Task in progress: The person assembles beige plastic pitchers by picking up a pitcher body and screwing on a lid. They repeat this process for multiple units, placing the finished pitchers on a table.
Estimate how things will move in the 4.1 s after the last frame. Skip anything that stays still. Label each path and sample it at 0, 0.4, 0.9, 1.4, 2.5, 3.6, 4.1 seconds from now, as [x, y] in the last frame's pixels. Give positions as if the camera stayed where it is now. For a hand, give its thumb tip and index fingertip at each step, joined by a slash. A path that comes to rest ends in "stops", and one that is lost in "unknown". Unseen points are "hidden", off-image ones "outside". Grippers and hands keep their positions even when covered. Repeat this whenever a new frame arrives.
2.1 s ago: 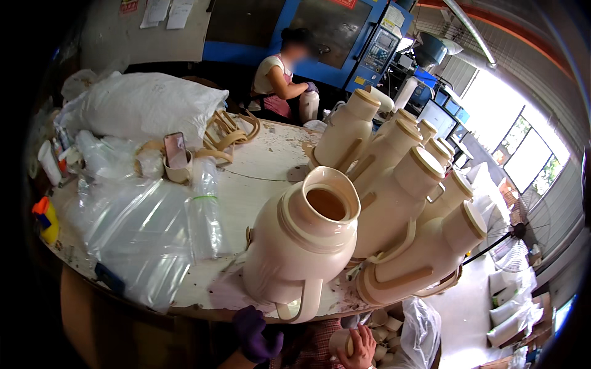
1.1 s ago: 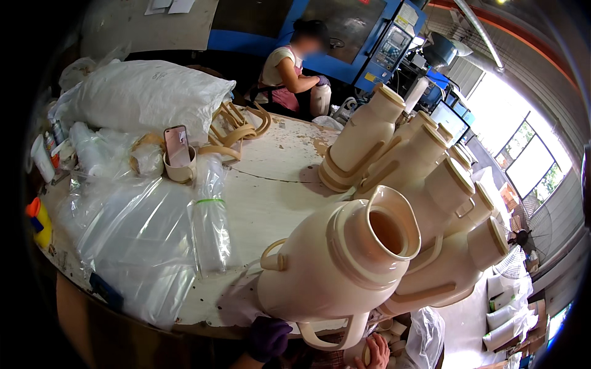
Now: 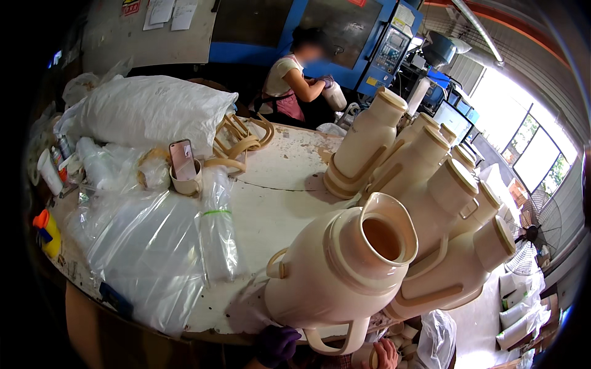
beige plastic pitcher body: [336, 269] [336, 269] [336, 269] [336, 269] [336, 269] [328, 272] [332, 294]
beige cup lid with tan top: [367, 357] [366, 356] [366, 357] [367, 357] [368, 359] [415, 328] [400, 257]
left hand: [293, 335]/[298, 336] [292, 335]/[298, 336] [293, 336]/[297, 335] [294, 337]/[297, 335] [293, 337]/[298, 334] [345, 347]/[307, 312] [320, 324]/[285, 296]
right hand: [364, 362]/[379, 343] [362, 363]/[378, 344] [364, 364]/[378, 343] [364, 363]/[380, 343] [364, 365]/[381, 346] [397, 354]/[433, 314] [415, 279]/[385, 191]

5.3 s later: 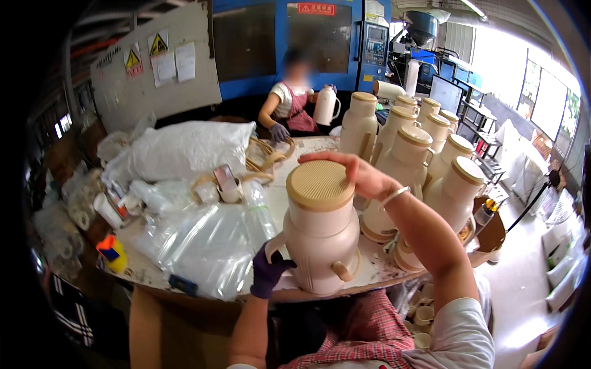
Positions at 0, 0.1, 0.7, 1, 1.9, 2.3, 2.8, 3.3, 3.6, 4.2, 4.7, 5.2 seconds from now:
beige plastic pitcher body: [321, 244] [319, 246] [324, 236] [325, 238] [343, 257] [342, 245] [341, 169] [356, 144] stops
beige cup lid with tan top: [320, 194] [324, 195] [332, 176] [343, 179] [374, 204] [359, 194] [346, 123] [364, 105] stops
left hand: [296, 263]/[281, 241] [292, 263]/[278, 242] [391, 271]/[370, 241] [337, 278]/[329, 267] [325, 307]/[322, 308] [322, 279]/[300, 267] [335, 189]/[306, 176] [355, 192]/[349, 179] [329, 244]/[327, 233] [323, 275]/[322, 266] stops
right hand: [361, 163]/[309, 151] [374, 182]/[309, 156] [316, 205]/[362, 154] [354, 202]/[364, 168] [382, 269]/[364, 252] [367, 318]/[374, 298] stops

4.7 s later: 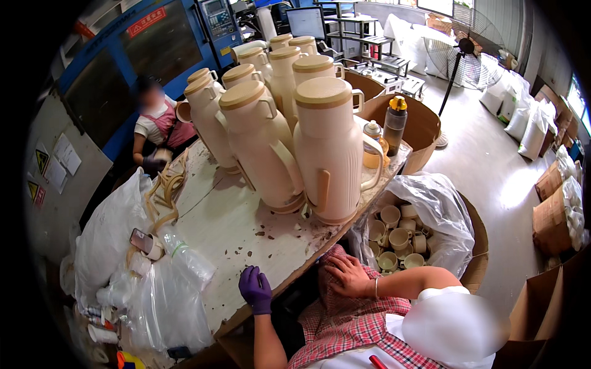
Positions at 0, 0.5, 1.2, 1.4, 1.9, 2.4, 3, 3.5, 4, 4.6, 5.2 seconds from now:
beige plastic pitcher body: hidden hidden hidden hidden [144, 140] [144, 140] [144, 140] [144, 140] [186, 198] [213, 212] [219, 214]
left hand: [261, 275]/[256, 269] [262, 275]/[258, 270] [263, 273]/[260, 270] [263, 274]/[260, 270] [265, 273]/[262, 270] [266, 273]/[263, 270] [266, 273]/[263, 270] [265, 273]/[261, 270] [167, 171]/[149, 161] [151, 202]/[151, 187] [200, 267]/[185, 256]
right hand: [332, 284]/[327, 267] [334, 285]/[329, 266] [338, 282]/[332, 264] [339, 281]/[333, 263] [342, 280]/[335, 262] [341, 280]/[335, 262] [342, 280]/[335, 261] [341, 281]/[335, 262] [337, 282]/[331, 264] [332, 284]/[328, 269] [391, 253]/[393, 249]

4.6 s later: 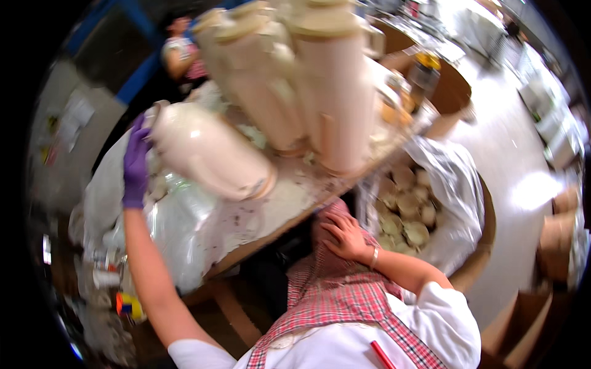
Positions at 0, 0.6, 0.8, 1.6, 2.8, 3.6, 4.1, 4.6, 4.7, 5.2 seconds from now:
beige plastic pitcher body: [211, 152] [217, 154] [205, 183] [197, 199] [194, 208] [220, 217] [224, 261] [218, 226] [218, 208] [206, 258]
beige cup lid with tan top: hidden hidden [410, 211] [283, 276] [166, 153] [184, 164] [174, 243] [176, 178] [183, 160] [141, 230]
left hand: [144, 144]/[146, 129] [191, 209]/[178, 197] [178, 227]/[172, 218] [269, 269]/[264, 256] [250, 218]/[204, 208] [244, 235]/[202, 223] [219, 250]/[200, 223] [237, 244]/[205, 229] [280, 235]/[232, 220] [298, 246]/[262, 225]
right hand: [327, 241]/[325, 224] [396, 217]/[400, 214] [400, 219]/[402, 214] [303, 293]/[274, 233] [140, 172]/[154, 108] [154, 193]/[163, 169] [158, 207]/[143, 207] [187, 209]/[183, 125] [186, 198]/[193, 116] [172, 257]/[134, 197]

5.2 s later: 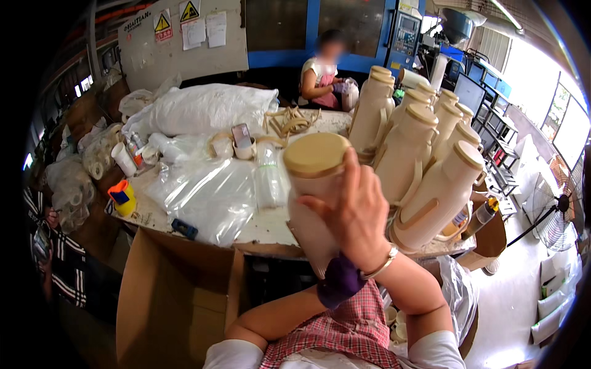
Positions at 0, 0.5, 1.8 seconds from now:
beige plastic pitcher body: [319, 226] [315, 193] [360, 130]
beige cup lid with tan top: [317, 166] [351, 144] [365, 94]
left hand: [374, 264]/[360, 235] [339, 229]/[328, 198] [360, 165]/[344, 143]
right hand: [307, 203]/[351, 147] [340, 231]/[364, 193] [395, 254]/[426, 253]

